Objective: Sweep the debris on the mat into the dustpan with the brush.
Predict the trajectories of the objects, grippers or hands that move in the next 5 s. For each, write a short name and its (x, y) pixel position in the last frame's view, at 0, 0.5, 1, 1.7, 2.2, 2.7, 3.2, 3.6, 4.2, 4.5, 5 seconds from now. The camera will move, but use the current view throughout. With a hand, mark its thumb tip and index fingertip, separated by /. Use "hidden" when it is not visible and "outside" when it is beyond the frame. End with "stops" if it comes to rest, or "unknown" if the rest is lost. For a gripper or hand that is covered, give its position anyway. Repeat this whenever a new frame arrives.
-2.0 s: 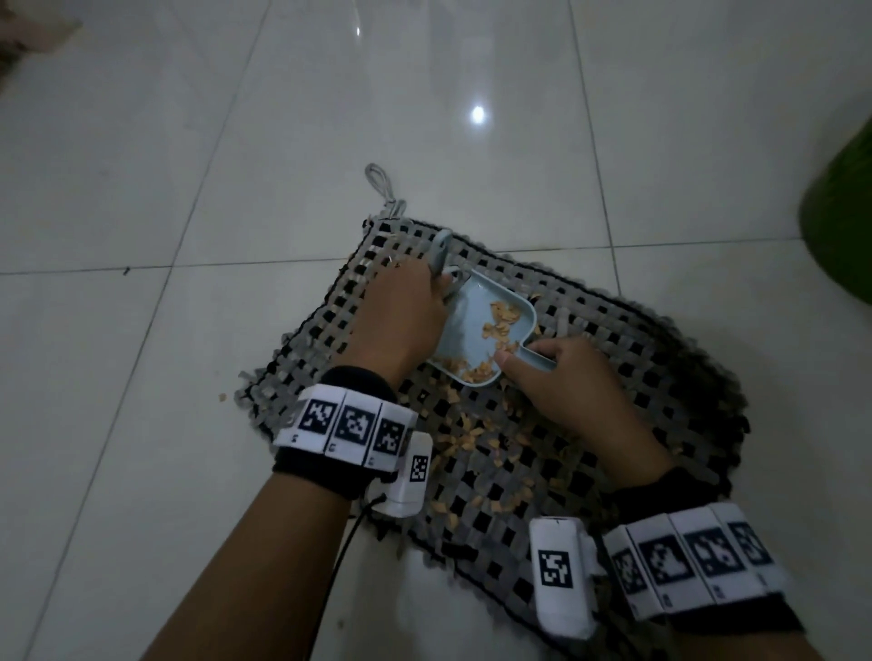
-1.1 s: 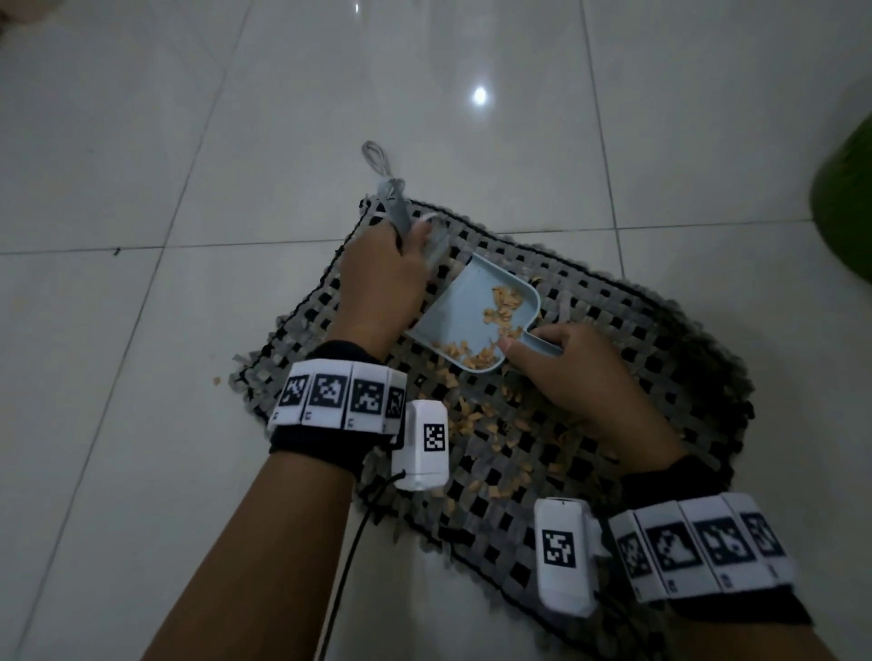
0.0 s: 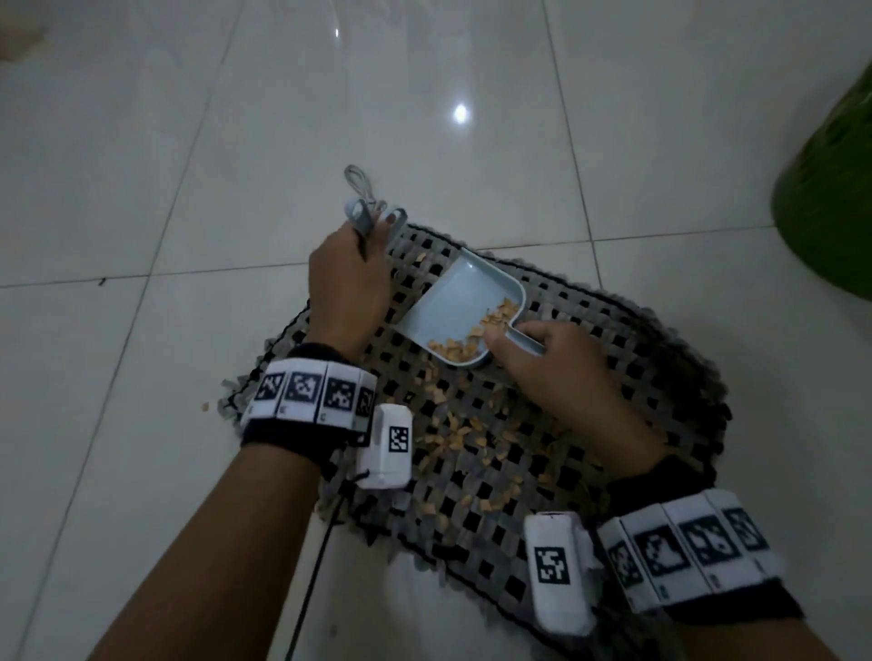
light blue dustpan: (469, 311) (475, 304) (463, 322) (462, 324) (466, 325) (470, 324) (471, 325) (475, 326) (544, 368) (540, 379) (540, 393)
small light blue hand brush: (376, 228) (439, 293) (412, 250) (403, 228) (403, 226) (399, 276) (426, 279) (441, 279) (484, 245) (500, 281) (511, 301)
left hand: (383, 212)/(387, 234) (452, 286)/(451, 309) (422, 241)/(419, 238) (410, 215)/(413, 222) (406, 212)/(409, 227) (400, 228)/(413, 267) (425, 253)/(432, 284) (451, 269)/(443, 297) (499, 236)/(508, 239) (511, 278)/(518, 287) (522, 290)/(533, 292)
right hand: (486, 327)/(490, 355) (469, 321)/(484, 346) (472, 338)/(487, 368) (476, 341)/(491, 366) (481, 340)/(494, 366) (481, 341)/(498, 375) (483, 342)/(503, 379) (482, 342)/(499, 376) (560, 383)/(566, 425) (555, 403)/(556, 447) (553, 414)/(553, 447)

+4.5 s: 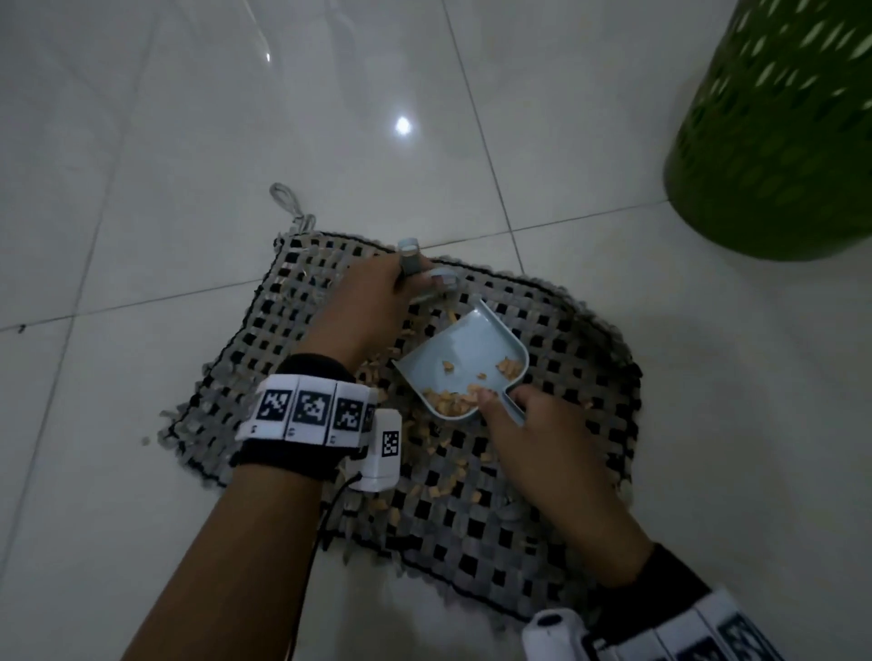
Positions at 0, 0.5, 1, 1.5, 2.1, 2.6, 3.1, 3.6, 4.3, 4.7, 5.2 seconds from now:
light blue dustpan: (467, 363) (470, 376) (489, 378) (486, 383) (496, 386) (493, 388) stops
small light blue hand brush: (422, 277) (433, 293) (377, 277) (339, 294) (450, 343) (402, 305) (403, 308) (404, 331) (339, 276) (343, 281) (362, 271)
left hand: (431, 272)/(441, 281) (439, 281)/(453, 283) (394, 268)/(401, 281) (360, 286)/(356, 321) (451, 345)/(444, 361) (391, 316)/(405, 317) (386, 317)/(401, 311) (399, 325)/(406, 347) (339, 275)/(346, 282) (342, 279)/(355, 293) (353, 277)/(354, 287)
right hand: (482, 383)/(491, 425) (482, 393)/(490, 425) (510, 391)/(519, 407) (507, 394)/(526, 414) (512, 398)/(530, 410) (517, 396)/(532, 400) (517, 395)/(532, 395) (519, 395)/(533, 396) (514, 395)/(526, 405) stops

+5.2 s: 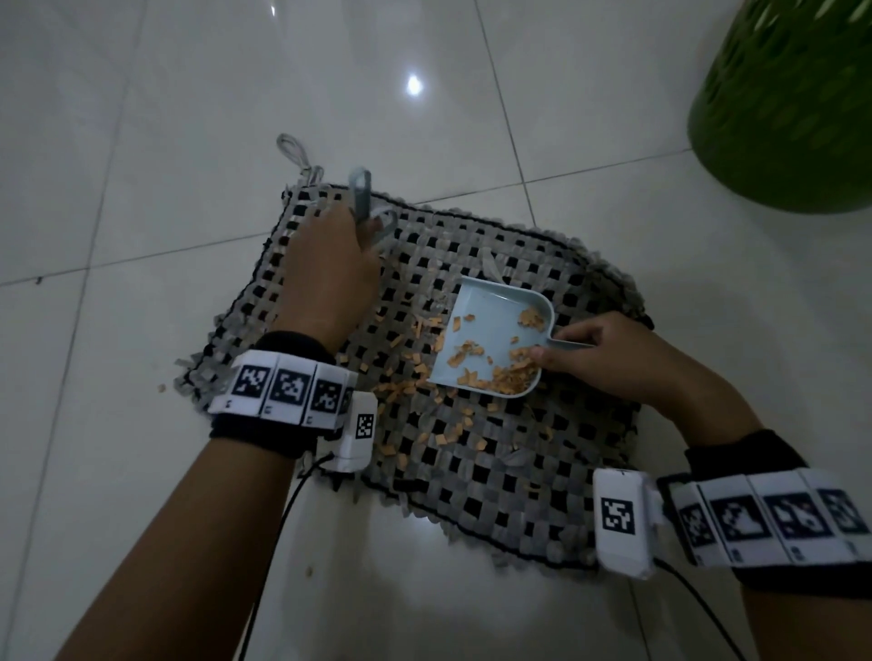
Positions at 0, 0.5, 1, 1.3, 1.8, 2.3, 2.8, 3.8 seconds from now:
light blue dustpan: (495, 338) (494, 338) (494, 336) (494, 337) (493, 337) (495, 338) (495, 340) (507, 353)
small light blue hand brush: (371, 218) (354, 233) (381, 236) (409, 226) (409, 258) (302, 251) (365, 281) (414, 249)
left hand: (361, 224)/(362, 235) (352, 221)/(359, 249) (378, 221)/(387, 238) (397, 231)/(416, 215) (387, 261)/(414, 249) (307, 251)/(299, 291) (379, 257)/(365, 309) (399, 250)/(423, 240)
right hand: (526, 346)/(534, 353) (528, 344)/(534, 350) (525, 343)/(533, 352) (527, 343)/(532, 353) (525, 343)/(532, 352) (525, 344)/(535, 352) (526, 346)/(535, 353) (544, 352)/(549, 361)

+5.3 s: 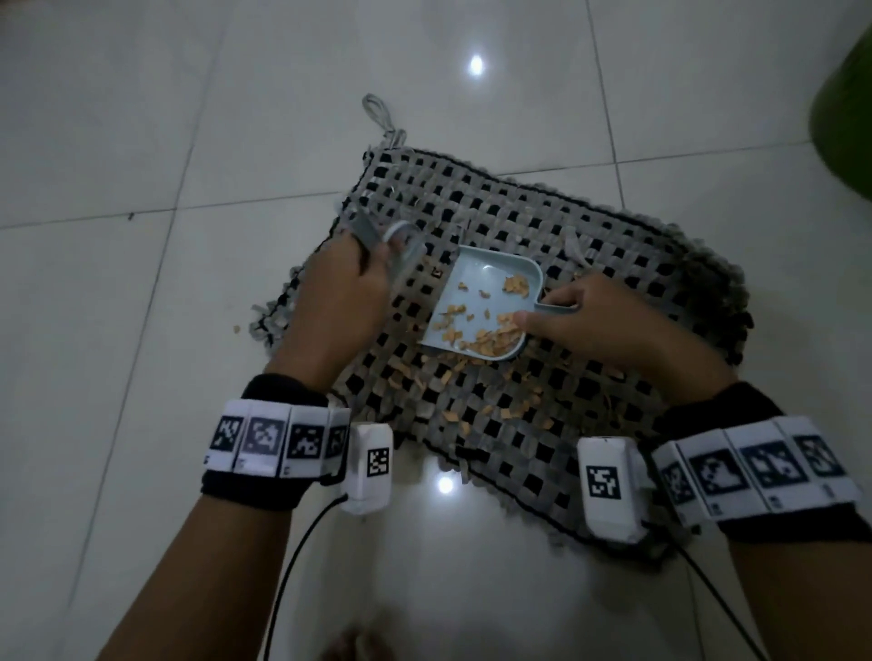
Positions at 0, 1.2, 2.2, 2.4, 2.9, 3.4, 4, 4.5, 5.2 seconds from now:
light blue dustpan: (486, 303) (505, 311) (526, 314) (529, 314) (617, 315) (556, 379) (542, 384) (573, 390) (584, 388)
small light blue hand brush: (388, 247) (406, 242) (440, 244) (477, 272) (465, 209) (530, 249) (486, 282) (522, 318) (556, 344)
left hand: (390, 231)/(398, 256) (416, 248)/(411, 287) (446, 255)/(437, 294) (480, 276)/(474, 289) (473, 208)/(478, 216) (526, 248)/(542, 231) (481, 281)/(498, 278) (515, 329)/(494, 361) (564, 344)/(532, 385)
right hand: (509, 313)/(529, 335) (537, 318)/(543, 332) (559, 322)/(564, 328) (557, 322)/(563, 330) (666, 316)/(662, 338) (573, 409)/(573, 433) (555, 421)/(560, 447) (587, 418)/(596, 429) (602, 408)/(603, 409)

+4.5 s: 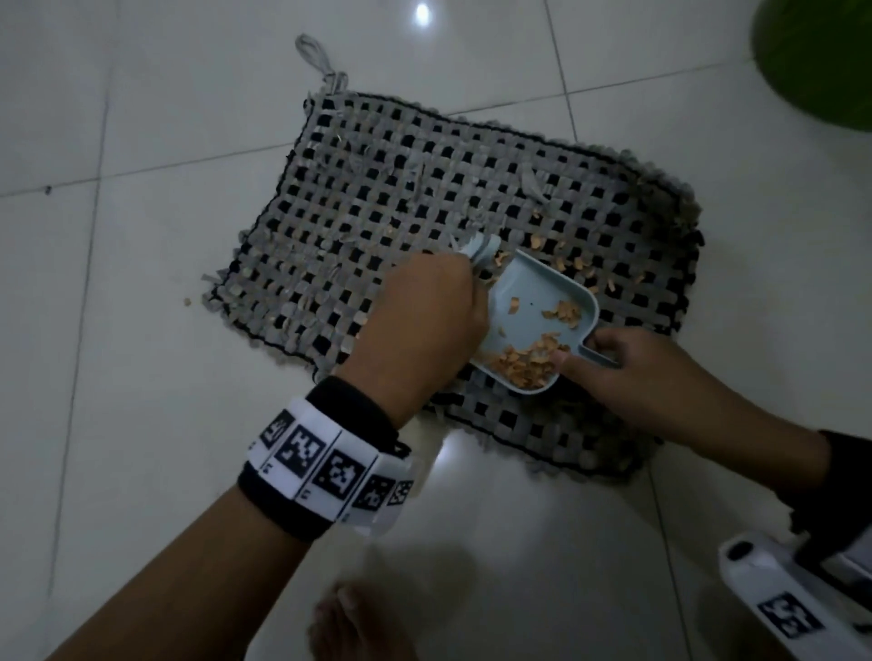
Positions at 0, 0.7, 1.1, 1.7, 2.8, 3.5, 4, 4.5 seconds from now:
light blue dustpan: (534, 322) (544, 319) (542, 318) (559, 319) (609, 370) (607, 367) (619, 389) (645, 421)
small light blue hand brush: (478, 253) (512, 273) (491, 246) (527, 276) (573, 253) (549, 170) (589, 232) (570, 247)
left hand: (472, 266)/(454, 300) (521, 274)/(492, 317) (507, 244)/(477, 303) (537, 283)/(507, 333) (573, 250)/(548, 269) (549, 171)/(523, 202) (574, 225)/(602, 232) (545, 218)/(584, 241)
right hand: (549, 346)/(559, 356) (562, 335)/(565, 339) (568, 339)/(565, 342) (571, 339)/(569, 343) (636, 415)/(621, 398) (633, 417)/(625, 408) (665, 438)/(639, 422) (703, 475)/(672, 453)

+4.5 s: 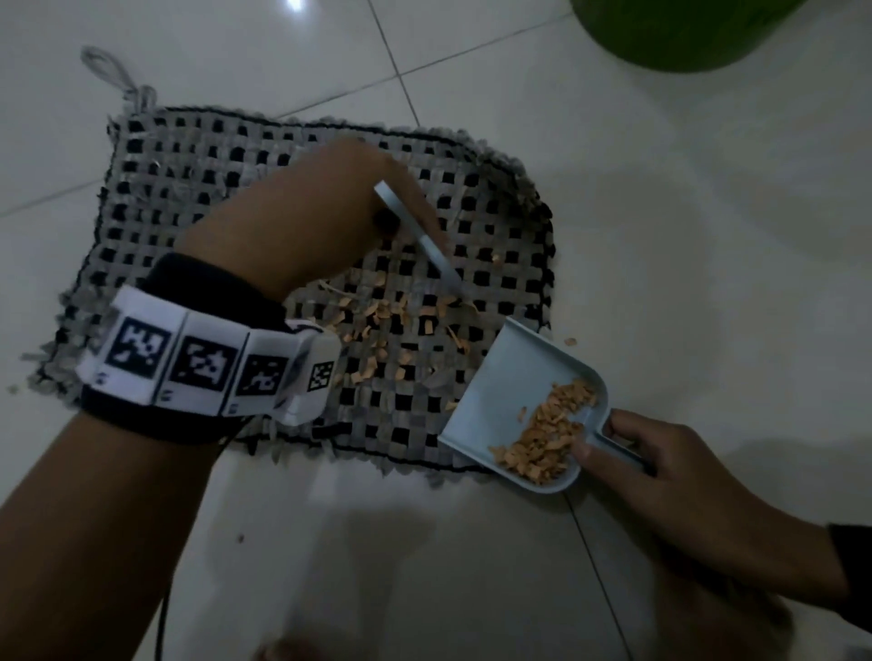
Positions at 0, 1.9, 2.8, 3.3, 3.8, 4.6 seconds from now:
light blue dustpan: (529, 406) (532, 390) (527, 383) (526, 381) (522, 381) (515, 383)
small light blue hand brush: (424, 243) hidden hidden (393, 230) (387, 242) (465, 235)
right hand: (584, 451)/(560, 431) (587, 436)/(562, 419) (583, 430)/(558, 414) (573, 422)/(558, 413) (574, 423)/(554, 412) (571, 426)/(547, 411)

